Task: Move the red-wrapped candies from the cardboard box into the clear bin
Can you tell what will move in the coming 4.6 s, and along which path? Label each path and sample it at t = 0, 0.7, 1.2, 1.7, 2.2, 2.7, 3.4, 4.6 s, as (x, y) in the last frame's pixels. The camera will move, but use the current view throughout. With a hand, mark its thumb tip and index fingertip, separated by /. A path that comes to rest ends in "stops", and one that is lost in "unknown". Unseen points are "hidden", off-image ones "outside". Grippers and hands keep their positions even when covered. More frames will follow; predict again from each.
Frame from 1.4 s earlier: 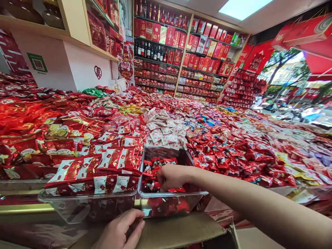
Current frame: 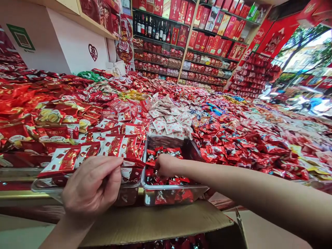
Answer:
left hand: (116, 169)/(123, 161) (118, 171)/(127, 164) (119, 171)/(127, 165) (120, 171)/(129, 166) (119, 170)/(130, 164) (120, 169)/(129, 164) stops
right hand: (160, 177)/(157, 176) (161, 185)/(160, 182) (177, 195)/(155, 173) (172, 207)/(171, 188) (158, 184)/(162, 183) (169, 183)/(166, 182) (170, 185)/(159, 180) (174, 185)/(169, 185)

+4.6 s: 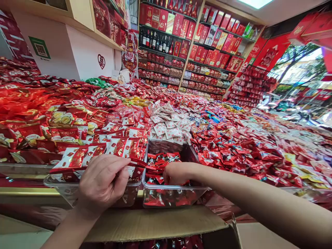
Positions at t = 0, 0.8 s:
right hand: (173, 187)/(167, 186) (157, 182)/(158, 180)

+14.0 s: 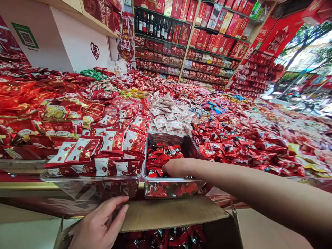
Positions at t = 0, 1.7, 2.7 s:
left hand: (126, 208)/(127, 199) (122, 213)/(124, 194) unknown
right hand: (175, 180)/(167, 178) (165, 189)/(163, 183) (182, 155)/(182, 158)

